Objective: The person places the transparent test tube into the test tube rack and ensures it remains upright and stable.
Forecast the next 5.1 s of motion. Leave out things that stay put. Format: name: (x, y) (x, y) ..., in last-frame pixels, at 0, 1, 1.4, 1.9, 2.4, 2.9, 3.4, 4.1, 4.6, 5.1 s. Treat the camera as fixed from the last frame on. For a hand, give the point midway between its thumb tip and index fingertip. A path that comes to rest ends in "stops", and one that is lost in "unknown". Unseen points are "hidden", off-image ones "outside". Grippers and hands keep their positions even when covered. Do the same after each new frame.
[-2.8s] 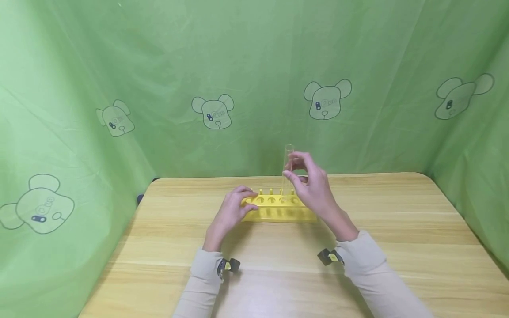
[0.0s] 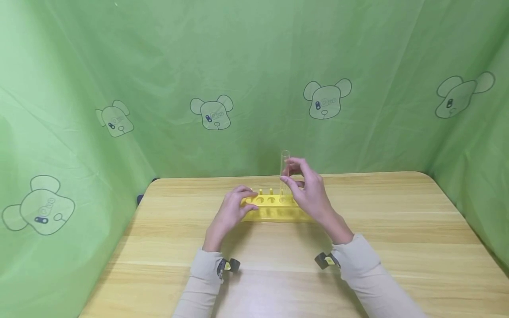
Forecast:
transparent test tube: (284, 178) (284, 181) (284, 183) (284, 183) (283, 184) (283, 186) (282, 187) stops
right hand: (295, 171) (295, 174) (295, 175) (295, 175) (294, 177) (294, 178) stops

